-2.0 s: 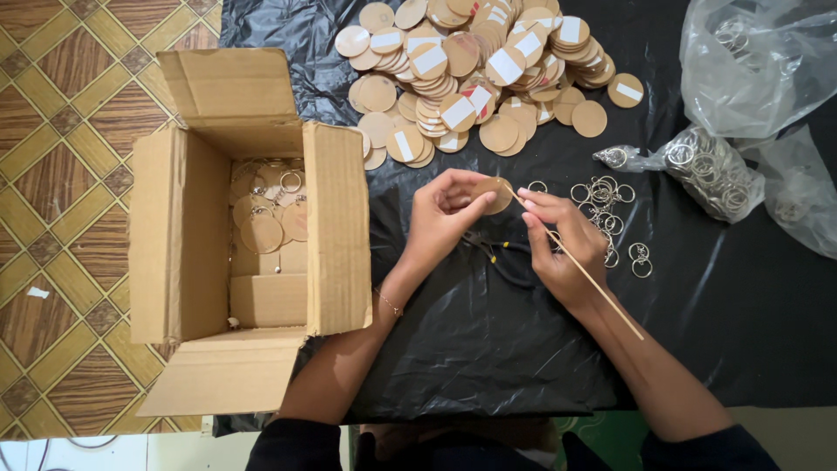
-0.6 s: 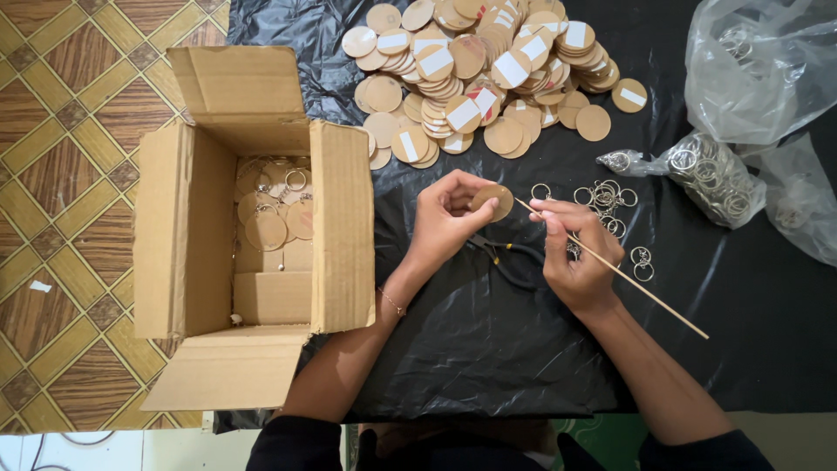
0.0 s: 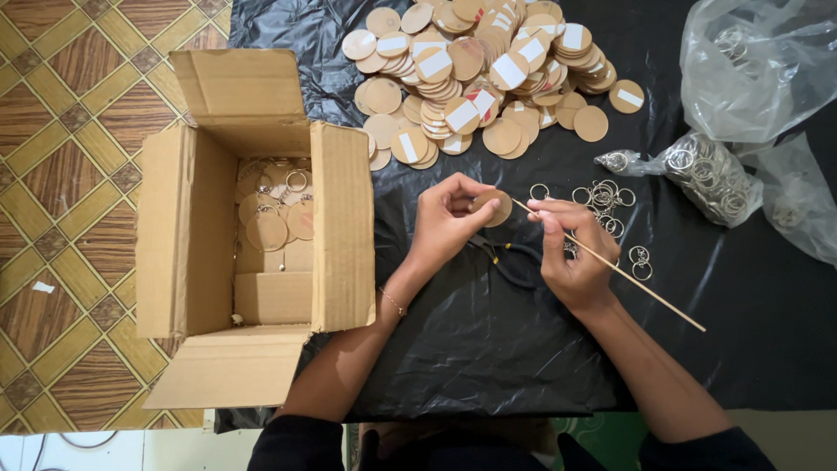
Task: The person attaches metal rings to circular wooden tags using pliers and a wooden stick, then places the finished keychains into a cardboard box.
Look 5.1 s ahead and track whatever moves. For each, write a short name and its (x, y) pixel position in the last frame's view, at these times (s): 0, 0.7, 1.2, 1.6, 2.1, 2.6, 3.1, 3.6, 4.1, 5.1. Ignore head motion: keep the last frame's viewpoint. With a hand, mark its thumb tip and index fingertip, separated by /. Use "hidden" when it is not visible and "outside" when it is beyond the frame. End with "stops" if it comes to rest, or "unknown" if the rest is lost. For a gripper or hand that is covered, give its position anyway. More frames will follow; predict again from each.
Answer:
thin wooden stick: (608, 264) (610, 264) (609, 261) (608, 237) (604, 252) (579, 266) (573, 268) (553, 262) (551, 264) (583, 281)
round brown tag: (409, 145) (409, 147) (409, 148) (483, 185) (501, 204) (498, 207) (503, 209) (504, 212) (504, 215) (481, 202)
left hand: (497, 203)/(490, 188) (434, 183)/(440, 138) (426, 157)/(426, 140) (503, 195)/(495, 177) (515, 203)/(517, 215) (509, 211)/(514, 215) (508, 213)/(507, 221) (513, 216)/(516, 217) (510, 229)/(520, 215) (488, 200)/(485, 180)
right hand: (548, 213)/(542, 220) (550, 213)/(544, 217) (547, 214)/(541, 218) (542, 207)/(539, 209) (543, 213)/(545, 218) (518, 224)/(528, 228) (516, 220)/(524, 224) (511, 216)/(515, 218) (513, 217)/(518, 221) (522, 224)/(532, 230)

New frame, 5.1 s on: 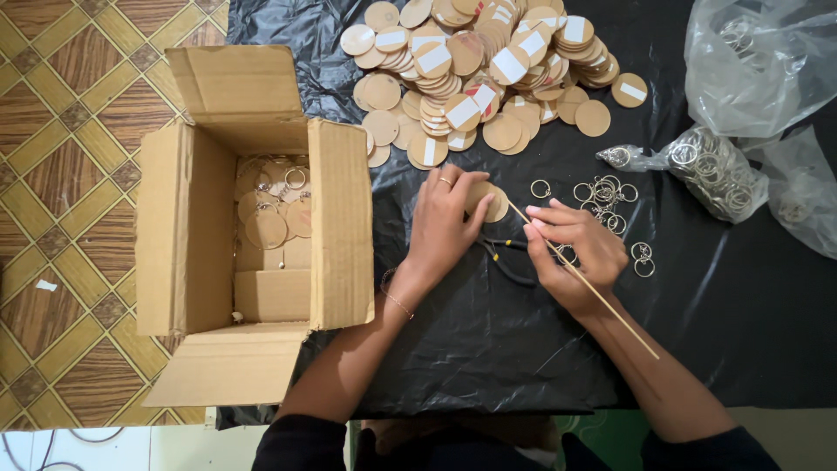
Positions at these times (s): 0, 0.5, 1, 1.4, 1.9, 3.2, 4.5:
thin wooden stick: (585, 280) (587, 277) (589, 273) (593, 265) (591, 266) (560, 271) (528, 234)
round brown tag: (428, 149) (436, 158) (423, 161) (456, 163) (477, 184) (493, 197) (501, 206)
left hand: (489, 197)/(485, 177) (448, 174)/(435, 134) (410, 148)/(417, 142) (453, 163)/(443, 139) (483, 183)/(473, 165) (501, 201)/(497, 180) (514, 213)/(512, 191)

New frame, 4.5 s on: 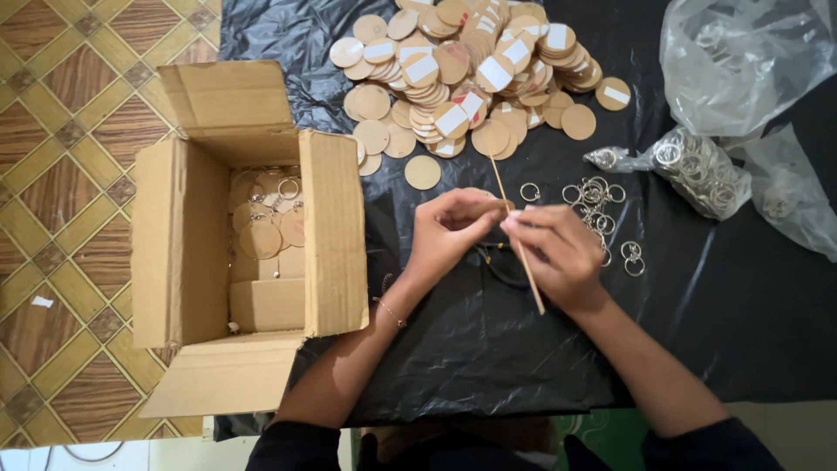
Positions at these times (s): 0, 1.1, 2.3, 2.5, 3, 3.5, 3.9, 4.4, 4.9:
thin wooden stick: (518, 235) (576, 213) (571, 219) (571, 219) (571, 223) (576, 227) (574, 230) (546, 245) (540, 242)
round brown tag: (492, 209) (463, 195) (467, 202) stops
round brown tag with white label: (451, 120) (451, 120) (451, 120) (451, 120) (451, 120) (451, 120) (449, 141) (460, 176) (464, 180)
left hand: (505, 215)/(502, 194) (462, 192)/(457, 164) (406, 161)/(410, 151) (397, 159)/(408, 151) (424, 162)/(427, 154) (442, 183)/(451, 162) (446, 171)/(463, 136) (457, 177)/(453, 166) (463, 179)/(457, 166)
right hand: (509, 224)/(507, 226) (558, 195)/(568, 204) (546, 198)/(538, 201) (548, 199)/(538, 200) (545, 202)/(534, 205) (550, 207)/(540, 211) (549, 210)/(537, 214) (523, 224)/(505, 209) (522, 247)/(504, 208)

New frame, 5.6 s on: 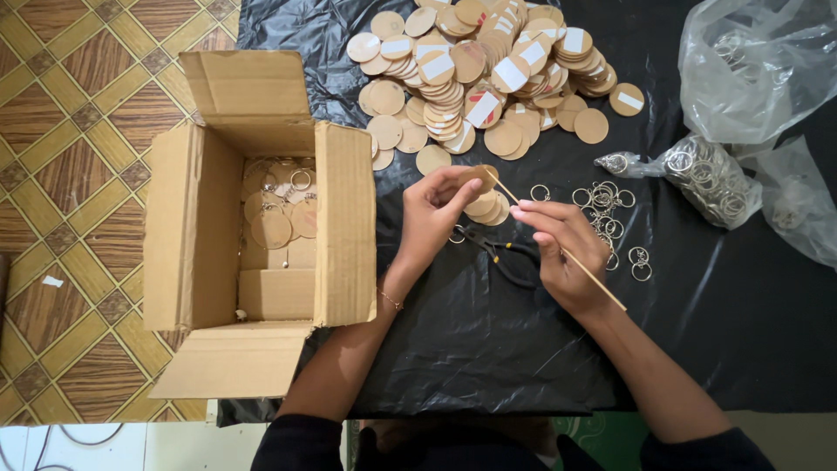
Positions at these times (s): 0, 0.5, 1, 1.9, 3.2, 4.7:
thin wooden stick: (555, 239) (559, 245) (527, 229) (542, 263) (578, 232) (567, 231)
round brown tag with white label: (479, 179) (479, 182) (497, 195) (485, 187) (459, 188) (459, 188)
left hand: (478, 181)/(475, 165) (481, 188)/(478, 169) (500, 197)/(497, 180) (486, 187)/(479, 169) (454, 160)/(446, 132) (449, 163)/(444, 151)
right hand: (538, 235)/(515, 210) (534, 230)/(516, 214) (517, 220)/(513, 214) (528, 239)/(516, 246) (551, 215)/(550, 219) (549, 219)/(548, 219)

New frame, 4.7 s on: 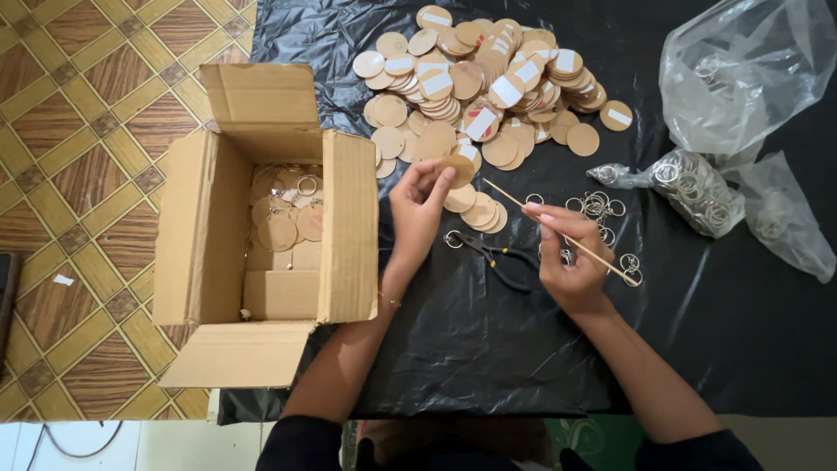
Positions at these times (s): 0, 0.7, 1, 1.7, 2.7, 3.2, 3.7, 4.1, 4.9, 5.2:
thin wooden stick: (560, 232) (546, 226) (548, 227) (554, 228) (514, 230) (504, 268) (563, 191) (584, 165) (585, 156) (585, 156)
round brown tag: (455, 171) (467, 182) (469, 184) (468, 186) (489, 206) (481, 198) (470, 195) (460, 191) (473, 201) (473, 202)
left hand: (449, 171)/(444, 160) (464, 183)/(455, 168) (467, 183)/(462, 170) (468, 185)/(464, 171) (492, 204)/(490, 187) (483, 197)/(477, 180) (469, 190)/(462, 178) (457, 182)/(453, 173) (475, 199)/(474, 179) (476, 202)/(476, 186)

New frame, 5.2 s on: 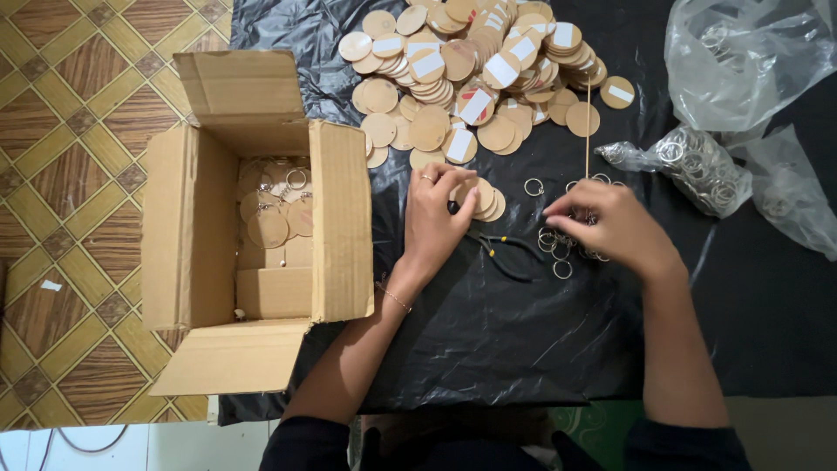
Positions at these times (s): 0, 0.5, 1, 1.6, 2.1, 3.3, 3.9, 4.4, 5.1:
metal key rings with chains: (552, 239) (547, 221) (531, 218) (532, 213) (519, 215) (513, 210) (515, 213) stops
left hand: (474, 192)/(474, 175) (458, 183)/(474, 176) (513, 227)/(529, 197) (521, 232)/(520, 192) (512, 213)/(505, 185) (506, 207)/(492, 186) (510, 212)/(503, 188) (505, 205)/(499, 188) (504, 201)/(493, 189)
right hand: (553, 217)/(550, 211) (544, 212)/(541, 209) (552, 188)/(544, 184) (560, 186)/(553, 182) (539, 198)/(535, 196) (519, 209)/(533, 206) (523, 206)/(548, 213) (518, 213)/(552, 219) (534, 199)/(567, 211)

